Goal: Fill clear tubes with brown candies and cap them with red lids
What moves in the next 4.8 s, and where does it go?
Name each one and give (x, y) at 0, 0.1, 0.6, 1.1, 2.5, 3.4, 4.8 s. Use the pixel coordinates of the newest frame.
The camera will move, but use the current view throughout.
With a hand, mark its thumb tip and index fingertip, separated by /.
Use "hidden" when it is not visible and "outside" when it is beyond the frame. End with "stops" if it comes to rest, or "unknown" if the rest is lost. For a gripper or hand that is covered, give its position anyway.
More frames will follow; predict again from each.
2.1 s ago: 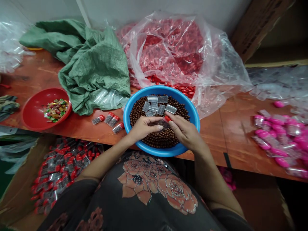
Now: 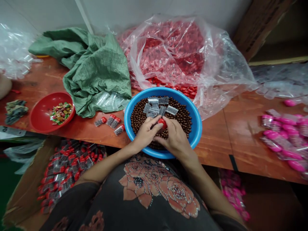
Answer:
clear plastic tube: (158, 128) (161, 130) (158, 136) hidden (101, 126) stops
red plastic lid: (162, 122) (164, 124) (159, 129) hidden (104, 121) stops
clear plastic tube: (151, 114) (151, 114) (151, 114) (151, 114) (155, 123) (154, 123) (167, 126)
red plastic lid: hidden hidden hidden hidden (197, 103) (214, 129) (209, 132)
left hand: (162, 124)/(164, 115) (160, 119)/(165, 116) (158, 120)/(164, 120) (105, 113)/(111, 116) (153, 125)/(155, 122) (156, 125)/(158, 123) (165, 128)/(169, 127)
right hand: (155, 136)/(162, 116) (156, 136)/(161, 118) (150, 141)/(156, 127) (169, 127)/(183, 106) (194, 104)/(195, 104) (212, 129)/(216, 125) (213, 129)/(218, 124)

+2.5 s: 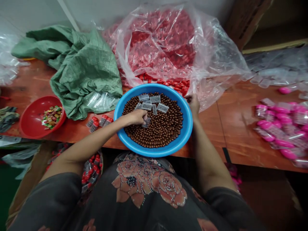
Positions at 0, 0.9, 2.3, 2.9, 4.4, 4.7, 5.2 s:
clear plastic tube: (146, 122) (145, 122) (157, 124) (168, 126) (148, 125) (152, 125) (150, 125)
red plastic lid: (188, 98) (204, 124) (198, 128) (200, 129) (154, 122) (157, 121) (154, 120)
left hand: (145, 124)/(146, 121) (147, 124)/(149, 122) (156, 126)/(160, 125) (167, 128)/(168, 124) (149, 128)/(156, 121) stops
right hand: (185, 100)/(186, 99) (201, 124)/(206, 120) (201, 125)/(207, 119) (200, 127)/(209, 125) (160, 130)/(155, 124) (148, 133)/(153, 118) (148, 133)/(152, 113)

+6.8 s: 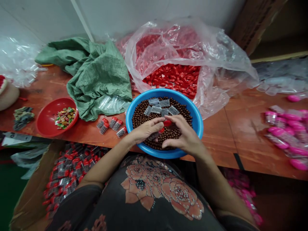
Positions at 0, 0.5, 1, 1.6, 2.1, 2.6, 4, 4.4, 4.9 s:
clear plastic tube: (154, 135) (159, 133) (151, 137) (114, 127) hidden hidden hidden hidden hidden
red plastic lid: (163, 128) (161, 126) (152, 130) (117, 124) hidden hidden hidden hidden hidden
clear plastic tube: hidden hidden hidden hidden hidden hidden (156, 128) (166, 128) (167, 128)
red plastic lid: hidden hidden hidden hidden hidden hidden hidden (228, 106) (211, 119)
left hand: (165, 122)/(169, 119) (159, 115)/(168, 122) (149, 123)/(154, 119) (117, 124)/(117, 120) (80, 154)/(79, 149) (130, 119)/(136, 117) (154, 132)/(157, 129) (163, 134)/(166, 128) (165, 133)/(167, 129)
right hand: (160, 144)/(163, 117) (153, 140)/(158, 118) (146, 143)/(148, 125) (121, 144)/(115, 134) (106, 162)/(88, 159) (120, 164)/(109, 162) unknown

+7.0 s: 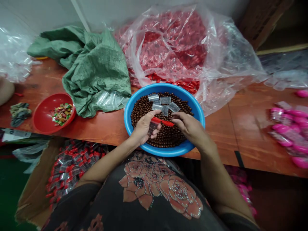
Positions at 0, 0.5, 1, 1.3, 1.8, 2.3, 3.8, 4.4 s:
clear plastic tube: (153, 128) (151, 130) (155, 133) (152, 130) (155, 131) (157, 133) (105, 122) (105, 122)
red plastic lid: (161, 122) (158, 122) (157, 126) (161, 122) (159, 119) (160, 126) (107, 118) (107, 118)
left hand: (155, 112)/(162, 111) (152, 112)/(165, 117) (155, 114)/(162, 132) (158, 114)/(170, 117) (156, 115)/(161, 110) (158, 115)/(164, 114) (158, 109)/(163, 111) unknown
right hand: (170, 123)/(167, 116) (171, 125)/(170, 126) (157, 136)/(152, 119) (176, 119)/(170, 111) (151, 140)/(158, 118) (150, 140)/(155, 121) (188, 93)/(188, 90) (217, 120)/(221, 111)

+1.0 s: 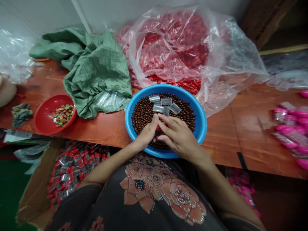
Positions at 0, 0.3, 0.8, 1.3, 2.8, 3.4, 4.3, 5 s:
clear plastic tube: (156, 133) (152, 130) (155, 132) (158, 134) (105, 123) stops
red plastic lid: (158, 127) (162, 122) (160, 120) (161, 127) (108, 119) stops
red plastic lid: hidden hidden hidden hidden hidden (225, 114) (197, 128) (180, 122)
left hand: (156, 115)/(163, 133) (159, 116)/(172, 118) (157, 116)/(162, 111) (159, 116)/(165, 115) (158, 110)/(163, 111) unknown
right hand: (158, 137)/(153, 120) (177, 120)/(171, 112) (153, 141)/(159, 119) (151, 141)/(156, 122) (189, 94)/(189, 91) (219, 121)/(223, 112) (204, 128)/(205, 122) (180, 125)/(182, 116)

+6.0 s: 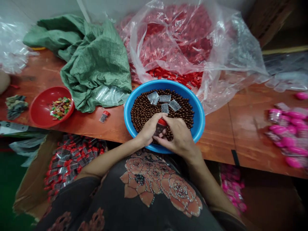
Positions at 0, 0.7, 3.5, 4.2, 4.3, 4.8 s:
clear plastic tube: (160, 129) (157, 132) (111, 116) stops
red plastic lid: (163, 122) (164, 127) (114, 111) stops
clear plastic tube: (165, 108) (165, 108) hidden (174, 119) (174, 119) (176, 118)
red plastic lid: hidden hidden (210, 94) (215, 118) (212, 118) (188, 112)
left hand: (160, 112)/(169, 114) (168, 120)/(168, 113) unknown
right hand: (156, 136)/(161, 116) (160, 138)/(166, 115) (208, 97)/(212, 91) (213, 120)/(218, 109) (211, 120)/(215, 109) (189, 117)/(186, 107)

